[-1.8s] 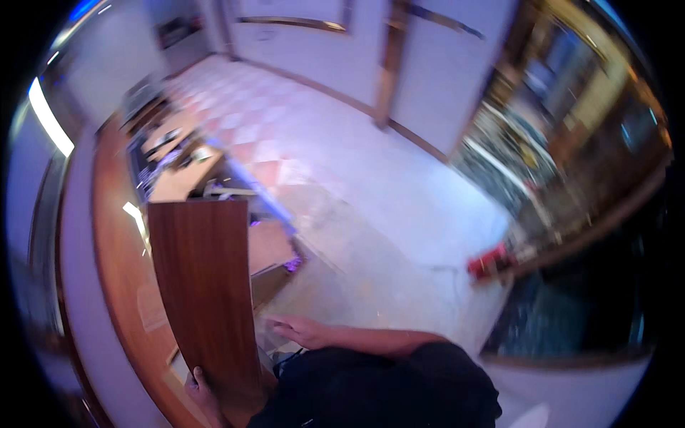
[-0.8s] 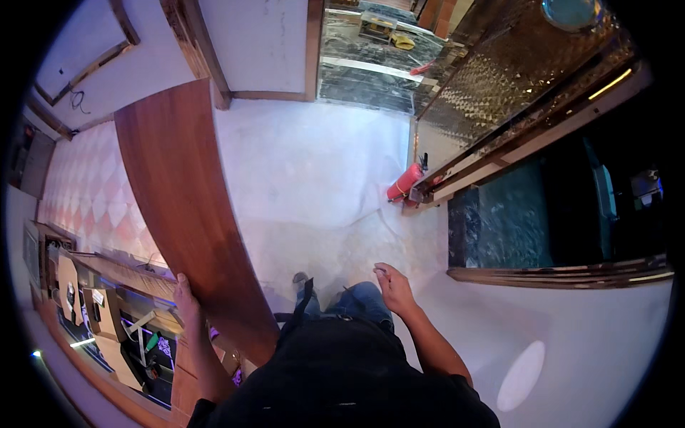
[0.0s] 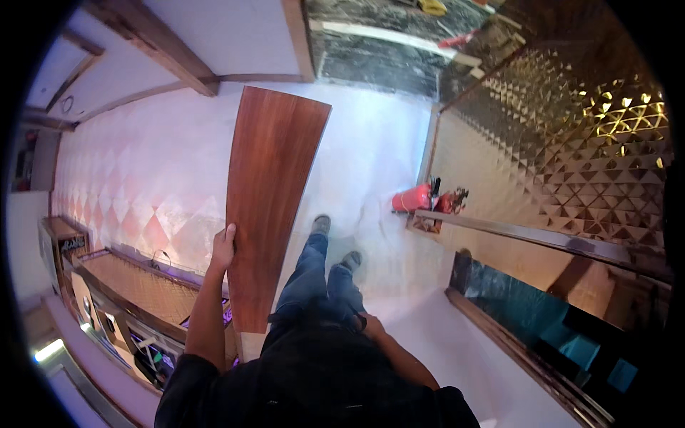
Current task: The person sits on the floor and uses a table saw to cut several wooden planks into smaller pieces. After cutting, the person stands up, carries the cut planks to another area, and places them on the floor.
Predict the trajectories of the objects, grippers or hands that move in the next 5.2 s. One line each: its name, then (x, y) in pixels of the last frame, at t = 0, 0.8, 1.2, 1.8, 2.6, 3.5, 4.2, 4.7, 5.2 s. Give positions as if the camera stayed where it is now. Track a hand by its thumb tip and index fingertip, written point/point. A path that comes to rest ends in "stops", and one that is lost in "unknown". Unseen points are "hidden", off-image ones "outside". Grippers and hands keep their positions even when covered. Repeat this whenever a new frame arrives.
reddish-brown wooden floor plank: (265, 203) (301, 183) (307, 173) (335, 159) stops
red fire extinguisher: (414, 199) (414, 199) (414, 199) (414, 199) (414, 199) (419, 206) (444, 257) (442, 279) (429, 286)
gold patterned mirrored door: (557, 144) (479, 164) (479, 190) (477, 182) (486, 166) hidden hidden (475, 188) (476, 191)
red pencil: hidden (431, 220) (434, 215) (447, 203) (468, 215) (407, 212) (457, 282) (456, 302) (436, 312)
left hand: (231, 225)/(237, 232) (287, 177)/(280, 184) (293, 172)/(285, 181) (373, 153)/(375, 146) (440, 211)/(450, 205) unknown
right hand: (357, 321)/(358, 317) (440, 212)/(445, 212) (449, 208)/(455, 208) (462, 204)/(462, 198) (478, 213)/(481, 212) (418, 210)/(415, 203) (457, 278)/(456, 269) (457, 297)/(455, 292) (435, 306)/(433, 301)

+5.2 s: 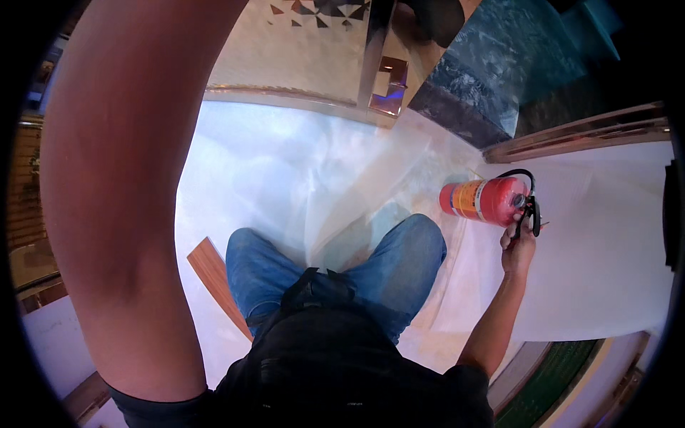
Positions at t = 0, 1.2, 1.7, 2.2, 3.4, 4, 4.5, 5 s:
reddish-brown wooden floor plank: (223, 291) (223, 291) (223, 291) (223, 291) (223, 291) (223, 291) (223, 291) (295, 311)
gold patterned mirrored door: (294, 43) (290, 31) hidden hidden (83, 211) (112, 237) (104, 213) (114, 209)
red pencil: (542, 226) (402, 167) (388, 190) (395, 180) stops
left hand: (208, 250)/(200, 237) (154, 140)/(147, 114) unknown
right hand: (529, 217)/(518, 216) (405, 177)/(408, 172) (399, 187)/(393, 173) (396, 188)/(391, 174) (399, 186)/(393, 172) (388, 184)/(390, 179) (386, 197)/(391, 187) (434, 182)/(440, 170)

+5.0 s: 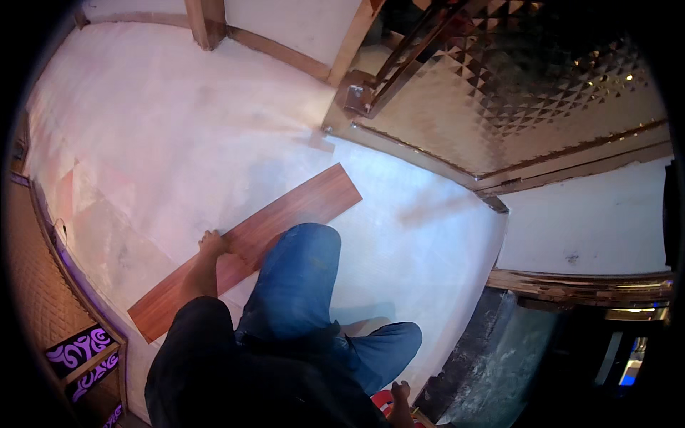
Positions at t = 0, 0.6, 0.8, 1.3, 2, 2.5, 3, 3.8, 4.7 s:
reddish-brown wooden floor plank: (244, 244) (242, 257) (249, 257) (235, 248) (342, 215) (380, 209) (383, 204) (363, 184) (366, 201)
left hand: (229, 244)/(214, 229) (215, 258)/(207, 252) (223, 260)/(214, 260) (214, 261)/(203, 265) (341, 192)/(325, 193) (406, 177)/(398, 178) (408, 171)/(403, 167) (350, 176)/(335, 159) (330, 171)/(319, 157)
right hand: (394, 379)/(400, 380) (399, 375)/(404, 374) (407, 362)/(414, 361) (392, 348)/(396, 348) (411, 310)/(419, 311) (441, 247)/(449, 250) (440, 248)/(450, 249) (449, 226)/(457, 231) (437, 220)/(447, 219)

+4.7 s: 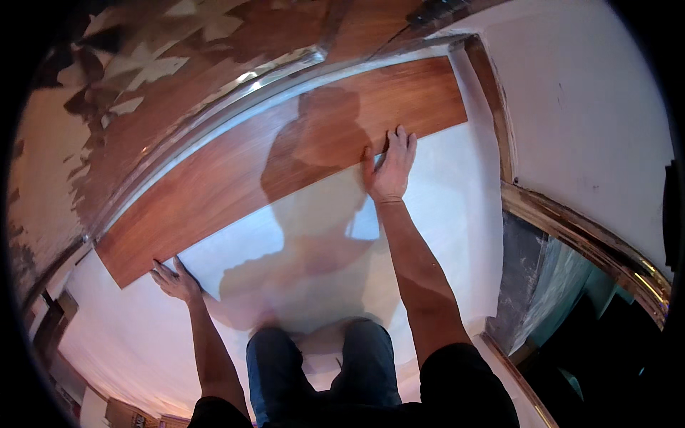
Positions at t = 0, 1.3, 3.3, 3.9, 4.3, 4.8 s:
reddish-brown wooden floor plank: (273, 155) (282, 147) (262, 162) (299, 142) (346, 111) (355, 109)
left hand: (175, 257)/(154, 261) (182, 253)/(156, 253) (127, 272)/(126, 267) (254, 180)/(245, 161) (330, 146)/(322, 119) (329, 146)/(319, 120)
right hand: (372, 150)/(393, 133) (356, 157)/(374, 132) (385, 147)/(403, 127) (385, 149)/(405, 129) (382, 151)/(399, 133) (383, 152)/(397, 133)

